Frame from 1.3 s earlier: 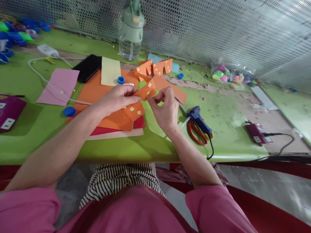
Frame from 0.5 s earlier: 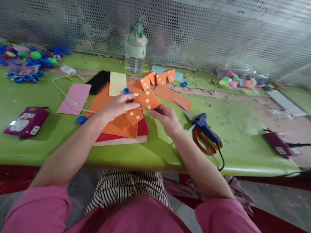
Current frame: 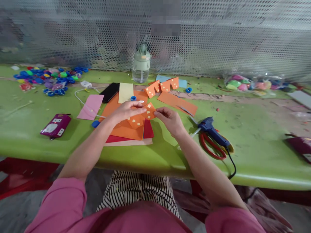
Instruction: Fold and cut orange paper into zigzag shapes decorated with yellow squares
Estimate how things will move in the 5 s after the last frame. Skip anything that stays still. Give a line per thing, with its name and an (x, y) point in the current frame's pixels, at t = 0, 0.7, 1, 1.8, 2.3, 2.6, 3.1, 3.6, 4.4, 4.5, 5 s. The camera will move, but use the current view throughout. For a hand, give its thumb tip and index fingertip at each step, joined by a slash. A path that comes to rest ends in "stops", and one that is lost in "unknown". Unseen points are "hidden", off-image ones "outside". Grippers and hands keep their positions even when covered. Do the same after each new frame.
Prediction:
orange zigzag cutout with yellow squares: (144, 115) (153, 103) (177, 84) (177, 91) stops
large orange paper sheet: (125, 126) (125, 126) (125, 126) (125, 126) (125, 126) (125, 126) (125, 126) (125, 126) (122, 114) (123, 112) (120, 70)
white charging cable: (85, 105) (85, 105) (85, 105) (113, 118) (98, 102) stops
left hand: (146, 110)/(144, 109) (144, 100)/(142, 96) (142, 102)/(142, 103) (118, 91)/(119, 94) (108, 121)/(108, 120) (120, 118)/(120, 115) (135, 101)/(130, 96) (129, 112)/(129, 107) (124, 127)/(124, 127) (123, 122)/(123, 123) (109, 77)/(108, 79)
right hand: (153, 112)/(153, 113) (166, 98)/(168, 100) (183, 81)/(183, 81) (165, 109)/(164, 109) (139, 138)/(138, 136) (138, 136)/(139, 137) (134, 135)/(138, 135) (137, 134)/(140, 135) (139, 133)/(137, 125) (139, 133)/(138, 120) (136, 137)/(136, 126)

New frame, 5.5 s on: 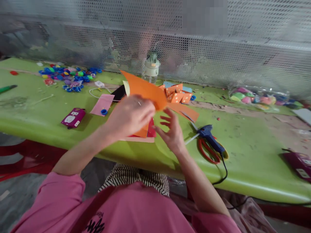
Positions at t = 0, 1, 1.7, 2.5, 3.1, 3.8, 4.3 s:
large orange paper sheet: (145, 93) (142, 129) (146, 129) (147, 133) (146, 130) (144, 125) (146, 126)
blue hot glue gun: (210, 137) (210, 137) (208, 137) (217, 141) (227, 135) (239, 136) (239, 136)
red-handled scissors: (207, 149) (207, 149) (203, 147) (211, 147) (222, 143) (231, 139) (231, 139)
left hand: (150, 114)/(150, 115) (147, 149)/(149, 153) (150, 157)/(148, 157) (149, 156)/(148, 154) (150, 151)/(148, 152) (150, 143)/(150, 145) (141, 146)/(140, 148)
right hand: (154, 126)/(166, 108) (167, 164)/(167, 143) (203, 148)/(203, 134) (213, 147)/(215, 132) (224, 143)/(228, 128) (159, 147)/(157, 140) (166, 147)/(160, 142)

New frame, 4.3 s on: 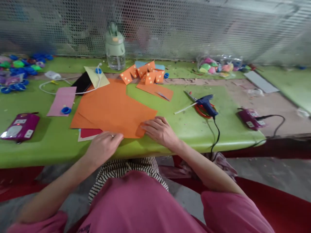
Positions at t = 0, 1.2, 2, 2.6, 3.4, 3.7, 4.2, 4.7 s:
large orange paper sheet: (117, 115) (131, 128) (133, 128) (133, 127) (133, 128) (132, 129) (131, 130) (135, 137)
left hand: (119, 137)/(120, 139) (115, 126)/(112, 128) (111, 130)/(105, 133) (110, 129)/(105, 131) (110, 131)/(106, 132) (109, 132)/(104, 134) (109, 132)/(104, 134) (109, 142)/(111, 142)
right hand: (146, 131)/(140, 127) (160, 139)/(163, 141) (163, 141)/(166, 144) (163, 141)/(165, 144) (163, 144)/(165, 144) (162, 142)/(164, 141) (161, 145)/(163, 147) (167, 142)/(166, 141)

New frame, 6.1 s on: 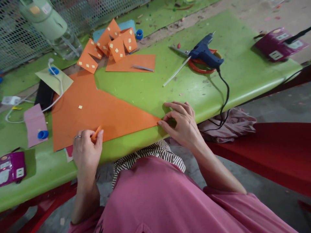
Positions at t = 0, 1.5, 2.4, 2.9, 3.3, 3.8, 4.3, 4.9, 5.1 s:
large orange paper sheet: (117, 118) (117, 116) (117, 115) (117, 115) (116, 115) (116, 116) (114, 114) stops
left hand: (101, 131)/(95, 136) (102, 130)/(95, 117) (133, 127)/(133, 112) (132, 129)/(136, 114) (137, 133)/(139, 115) (138, 129)/(136, 113) (133, 125)/(132, 110) (134, 127)/(133, 111) (139, 125)/(131, 109)
right hand: (160, 120)/(164, 122) (163, 131)/(160, 114) (159, 135)/(157, 122) (158, 135)/(160, 120) (158, 137)/(159, 126) (151, 137)/(147, 117) (150, 128)/(155, 114) (156, 125)/(160, 128) (156, 126)/(160, 128)

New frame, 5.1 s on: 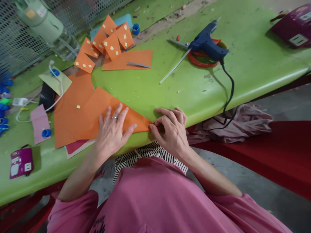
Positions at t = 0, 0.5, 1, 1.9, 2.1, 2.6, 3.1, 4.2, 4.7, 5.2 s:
large orange paper sheet: (108, 111) (108, 112) (108, 113) (114, 120) (113, 121) (110, 120) (108, 121) (80, 120) (47, 124) (37, 133)
left hand: (134, 124)/(127, 108) (134, 127)/(129, 107) (137, 133)/(142, 114) (152, 158)/(145, 128) (143, 161)/(133, 129) (125, 158)/(104, 133) (113, 153)/(94, 136) (73, 131)/(83, 133) outside outside
right hand: (151, 125)/(155, 127) (154, 127)/(157, 129) (155, 128)/(156, 124) (156, 127)/(155, 123) (154, 126)/(155, 121) (152, 125)/(154, 121) (153, 129)/(151, 122) (108, 119)/(111, 112) (92, 101)/(100, 101) (83, 108)/(96, 105)

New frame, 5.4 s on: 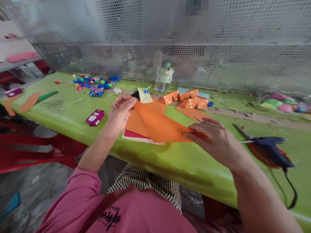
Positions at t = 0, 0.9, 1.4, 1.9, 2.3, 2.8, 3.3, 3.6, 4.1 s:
large orange paper sheet: (159, 125) (169, 151) (176, 158) (175, 160) (176, 159) (176, 158) (178, 159) (187, 150) (170, 133)
left hand: (135, 98)/(130, 101) (157, 139)/(155, 136) (160, 150)/(162, 146) (161, 155)/(163, 146) (160, 155)/(163, 147) (159, 156)/(163, 147) (149, 165)/(161, 165) (155, 143)/(158, 144) (156, 111)/(152, 115)
right hand: (185, 132)/(185, 133) (180, 143)/(184, 147) (180, 147)/(179, 139) (167, 141)/(164, 131) (169, 123)/(169, 118) (171, 132)/(166, 126) (175, 135)/(171, 126) (228, 168)/(201, 142) (206, 188)/(186, 136)

